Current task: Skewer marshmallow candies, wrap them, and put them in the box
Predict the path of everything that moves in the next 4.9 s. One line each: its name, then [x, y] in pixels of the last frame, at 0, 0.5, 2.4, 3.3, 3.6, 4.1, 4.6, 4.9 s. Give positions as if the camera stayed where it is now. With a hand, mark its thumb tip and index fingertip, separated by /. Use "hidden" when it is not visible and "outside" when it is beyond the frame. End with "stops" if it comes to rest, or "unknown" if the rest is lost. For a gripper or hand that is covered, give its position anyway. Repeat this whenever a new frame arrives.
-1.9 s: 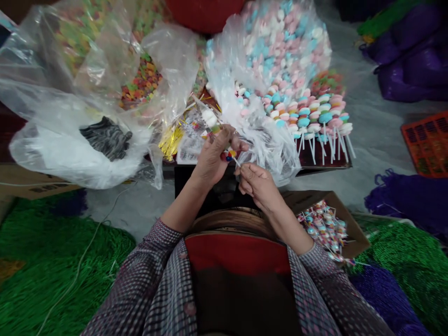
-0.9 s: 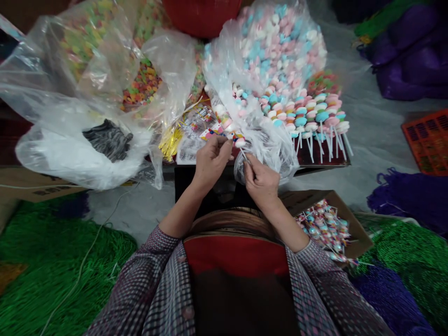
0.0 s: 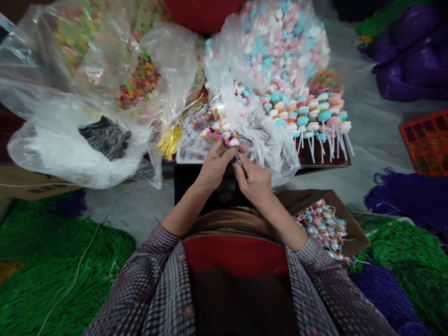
white-topped marshmallow skewer: [227, 129] [237, 130] [239, 134] [235, 136] [235, 137] [231, 121] [232, 121] [244, 117]
clear printed candy wrapper: [224, 119] [238, 119] [241, 128] [236, 128] [235, 129] [232, 116] [231, 112] [244, 107]
left hand: [239, 145]/[237, 142] [236, 155]/[232, 154] [239, 151]/[234, 153] [239, 156]/[238, 151] [239, 154]/[240, 148] [229, 142]/[228, 139] [236, 143]/[236, 142] [234, 142]/[234, 138]
right hand: [235, 166]/[231, 153] [241, 146]/[235, 146] [245, 144]/[244, 146] [243, 146]/[239, 148] [243, 146]/[239, 148] [241, 154]/[239, 153] [233, 160]/[230, 161] [236, 160]/[235, 160]

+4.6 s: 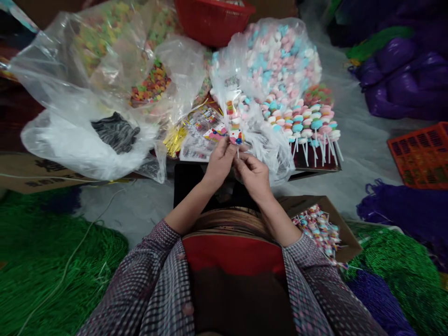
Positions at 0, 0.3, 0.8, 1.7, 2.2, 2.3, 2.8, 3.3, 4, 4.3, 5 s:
white-topped marshmallow skewer: [234, 122] [246, 118] [239, 118] [232, 132] [238, 128] [239, 128] [262, 153] [261, 151] [191, 127] [179, 128] [182, 124]
clear printed candy wrapper: [234, 114] [246, 111] [238, 111] [229, 123] [237, 119] [239, 119] [265, 145] [266, 145] [191, 121] [178, 122] [181, 119]
gold twist tie: hidden hidden hidden hidden hidden hidden hidden hidden hidden [204, 105] [217, 110]
left hand: [237, 142]/[238, 142] [235, 141]/[236, 138] [233, 141]/[234, 141] [246, 133]/[243, 126] [254, 141]/[252, 145] [254, 144]/[250, 151] [267, 166]/[258, 180] [264, 166]/[253, 177] [200, 134]/[201, 144] [187, 135]/[189, 145] [191, 133]/[190, 142]
right hand: [234, 158]/[231, 159] [237, 156]/[236, 158] [236, 156]/[233, 158] [239, 157]/[236, 166] [237, 156]/[235, 174] [238, 156]/[235, 175] [271, 140]/[255, 129] [260, 137]/[252, 136] [212, 108]/[211, 115] [206, 114]/[205, 115] [219, 113]/[216, 119]

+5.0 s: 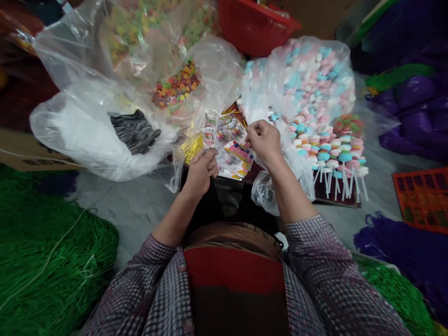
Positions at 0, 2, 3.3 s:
white-topped marshmallow skewer: [209, 134] [249, 148] [260, 152]
clear printed candy wrapper: [210, 129] [251, 143] [265, 149]
gold twist tie: [245, 123] [240, 163] [250, 166]
left hand: [217, 145]/[214, 154] [247, 154]/[241, 169] [252, 162]/[245, 172]
right hand: [247, 127]/[242, 132] [247, 165]/[243, 167] [251, 163]/[251, 171]

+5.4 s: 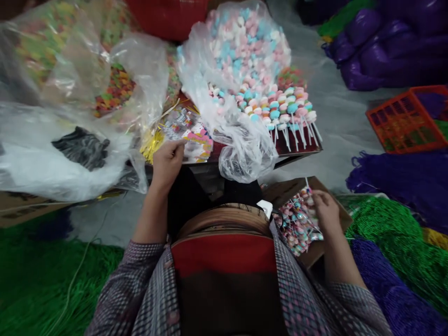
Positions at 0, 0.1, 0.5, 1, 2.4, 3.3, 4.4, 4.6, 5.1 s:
blue-topped marshmallow skewer: hidden hidden hidden hidden hidden hidden [262, 112] [257, 103] [241, 115]
clear printed candy wrapper: hidden hidden hidden [188, 127] [207, 140] [202, 143] [185, 138] [183, 138] [179, 141]
left hand: [181, 145]/[188, 141] [175, 144]/[181, 144] [193, 129]/[190, 130] [189, 124]/[189, 127] [206, 139]/[205, 154] [215, 148]/[212, 156] [192, 139]/[192, 143] [187, 138]/[188, 142] [183, 138]/[185, 145]

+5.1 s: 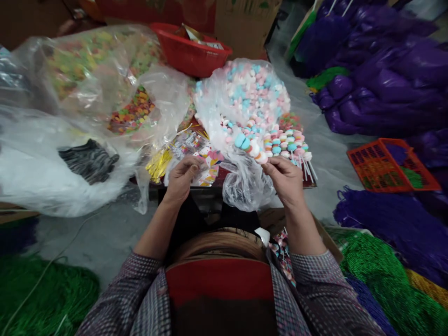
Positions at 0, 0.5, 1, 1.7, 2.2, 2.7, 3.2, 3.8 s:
blue-topped marshmallow skewer: [252, 149] [248, 164] [246, 173] [239, 177] [232, 175] [219, 170] [219, 168] [226, 170]
clear printed candy wrapper: [193, 165] [200, 164] [205, 169] [206, 167] [207, 163] [199, 144] [201, 150] [203, 145]
left hand: [198, 164]/[196, 169] [201, 169]/[201, 172] [210, 172]/[209, 173] [214, 171]/[211, 171] [214, 165]/[206, 148] [209, 149]/[212, 145] [223, 165]/[220, 147] [225, 139]/[224, 147]
right hand: [261, 162]/[260, 164] [265, 170]/[263, 172] [267, 175]/[264, 175] [258, 183]/[255, 186] [247, 186]/[248, 187] [234, 185]/[235, 187] [230, 181]/[225, 182] [237, 186]/[234, 191]

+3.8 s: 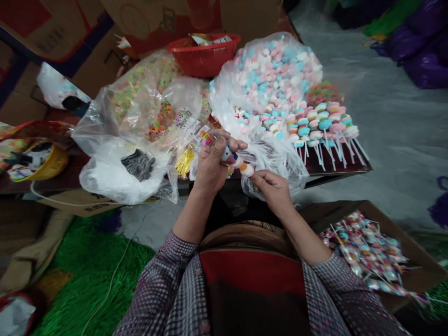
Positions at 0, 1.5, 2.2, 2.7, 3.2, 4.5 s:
blue-topped marshmallow skewer: [234, 160] [239, 163] [237, 162] [232, 159] [231, 156] [215, 157]
clear printed candy wrapper: [206, 138] [210, 149] [207, 150] [215, 149] [215, 142] [207, 148]
left hand: [223, 130]/[227, 138] [210, 137]/[207, 145] [210, 141]/[206, 142] [224, 142]/[231, 142] [221, 148]/[227, 133] [212, 135]/[223, 134]
right hand: [250, 174]/[249, 181] [259, 174]/[258, 177] [250, 174]/[255, 179] [248, 172]/[247, 174] [245, 174]/[245, 172] [239, 182]/[241, 190]

